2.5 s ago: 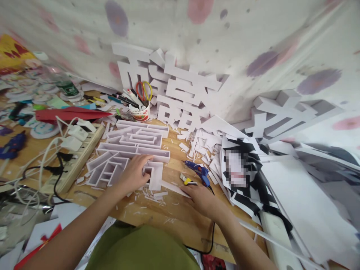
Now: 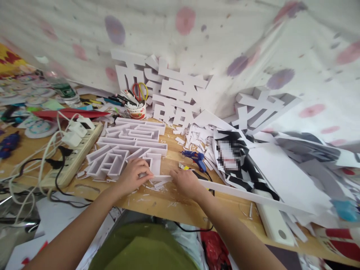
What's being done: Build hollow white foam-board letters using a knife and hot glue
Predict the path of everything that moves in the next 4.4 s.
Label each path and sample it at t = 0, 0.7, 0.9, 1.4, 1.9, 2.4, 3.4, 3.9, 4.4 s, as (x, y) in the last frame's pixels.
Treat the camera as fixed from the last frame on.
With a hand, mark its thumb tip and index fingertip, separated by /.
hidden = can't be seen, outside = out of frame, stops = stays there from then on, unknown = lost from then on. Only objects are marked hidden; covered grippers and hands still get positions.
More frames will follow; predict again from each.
long white foam-board strip: (231, 191) (226, 195) (224, 206) stops
small white foam-board piece: hidden hidden (197, 136) (176, 149) (156, 166) (153, 167) (151, 167) (157, 175) (155, 177)
left hand: (153, 174)/(151, 177) (153, 180)/(153, 182) (153, 184)/(155, 189) (144, 177)/(148, 170) (151, 177)/(148, 170) (149, 174)/(148, 170) (147, 175)/(149, 170) (142, 180)/(149, 169) (144, 179)/(153, 172)
right hand: (174, 181)/(172, 179) (197, 145)/(197, 140) (198, 144)/(200, 138) (182, 148)/(176, 143) (158, 166)/(154, 166) (155, 175)/(153, 164) (155, 173)/(153, 166) (162, 177)/(160, 177) (162, 179)/(159, 179)

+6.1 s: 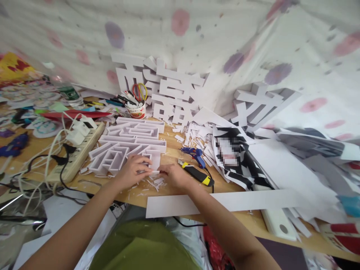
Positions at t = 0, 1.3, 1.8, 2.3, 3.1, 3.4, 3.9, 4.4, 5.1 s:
small white foam-board piece: (155, 173) (164, 167) (159, 165) (161, 162) (160, 163) (160, 164) (161, 164) (160, 167) (160, 170)
yellow and black utility knife: (196, 173) (196, 173) (191, 169) (190, 172) (177, 178) (176, 178) (177, 175) (178, 172) (177, 169)
left hand: (152, 171)/(152, 172) (169, 178)/(167, 158) (169, 173)/(158, 161) (159, 158)/(160, 159) (162, 153)/(161, 159) (162, 154)/(160, 159) (161, 155)/(159, 159) (161, 157)/(160, 160) (160, 160)/(160, 163)
right hand: (162, 174)/(155, 172) (167, 168)/(167, 174) (187, 170)/(186, 163) (189, 175)/(188, 167) (174, 181)/(170, 176) (170, 181)/(168, 176) (170, 178)/(169, 176) (172, 176)/(170, 174) (174, 173)/(172, 172)

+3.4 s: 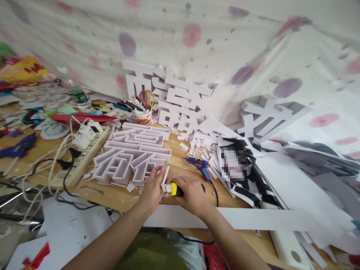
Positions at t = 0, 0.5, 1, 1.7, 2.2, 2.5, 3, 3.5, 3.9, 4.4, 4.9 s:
small white foam-board piece: (165, 176) (166, 176) (165, 179) (164, 182) (162, 183) (164, 179) (163, 184) (163, 184) (162, 178) (160, 186) (164, 175)
yellow and black utility knife: (180, 191) (181, 188) (182, 185) (182, 182) (184, 179) (178, 190) (180, 184) (185, 178) (186, 180) (195, 188) (195, 188)
left hand: (168, 166)/(165, 170) (167, 168)/(164, 170) (166, 170)/(165, 172) (166, 172)/(165, 174) (166, 172)/(164, 177) (166, 172)/(163, 176) (168, 173)/(166, 176) (166, 174)/(165, 177) (163, 175)/(159, 165) (161, 178)/(163, 170) (145, 163)/(146, 160)
right hand: (174, 194)/(171, 189) (174, 191)/(172, 188) (176, 189)/(174, 186) (178, 185)/(175, 184) (180, 179)/(179, 178) (174, 189)/(173, 188) (174, 186)/(173, 185) (181, 178)/(181, 176) (181, 180)/(183, 175) (168, 179)/(164, 174) (166, 175)/(168, 178)

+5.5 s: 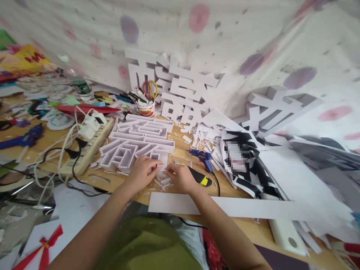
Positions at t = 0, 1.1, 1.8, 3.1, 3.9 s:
small white foam-board piece: (163, 171) (162, 172) (162, 173) (170, 186) (162, 173)
left hand: (160, 168)/(163, 165) (157, 174)/(163, 167) (160, 174)/(161, 175) (164, 175)/(166, 175) (157, 167)/(156, 170)
right hand: (164, 173)/(165, 174) (164, 175)/(164, 175) (164, 174)/(164, 175) (172, 186)/(164, 181) (166, 175)/(165, 178)

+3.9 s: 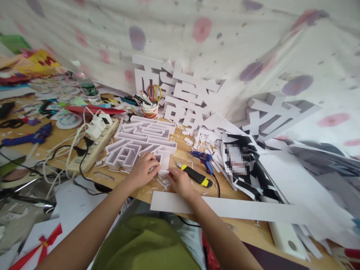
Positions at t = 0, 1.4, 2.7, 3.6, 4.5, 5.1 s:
small white foam-board piece: (164, 173) (163, 173) (164, 174) (168, 168) (168, 148) (168, 149)
blue hot glue gun: (202, 157) (202, 157) (202, 157) (202, 157) (198, 159) (193, 160)
left hand: (160, 166)/(158, 170) (160, 167)/(158, 165) (162, 167)/(158, 164) (168, 163)/(166, 166) (163, 152)/(162, 152) (164, 152)/(162, 153)
right hand: (168, 175)/(167, 178) (168, 176)/(167, 178) (169, 177)/(167, 174) (179, 173)/(177, 176) (194, 163)/(194, 162) (188, 164)/(192, 167)

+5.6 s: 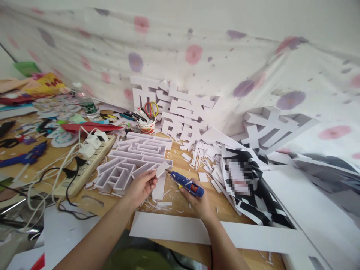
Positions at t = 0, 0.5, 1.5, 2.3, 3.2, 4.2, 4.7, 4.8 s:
small white foam-board piece: (161, 169) (162, 168) (165, 174) (166, 175) (166, 176) (165, 175) (165, 180) (168, 183)
blue hot glue gun: (186, 183) (182, 187) (198, 182) (198, 183) (196, 177) (204, 177) stops
left hand: (157, 172)/(155, 174) (158, 172)/(156, 174) (161, 175)/(161, 174) (162, 175)/(162, 175) (162, 176)/(162, 175) (161, 175)/(160, 177) (160, 178)/(163, 176) (163, 180)/(168, 180)
right hand: (181, 188)/(189, 192) (178, 192)/(185, 197) (192, 188)/(189, 184) (192, 190)/(189, 185) (191, 180)/(191, 178) (176, 181)/(183, 169) (187, 179)/(185, 168) (181, 183)/(178, 174)

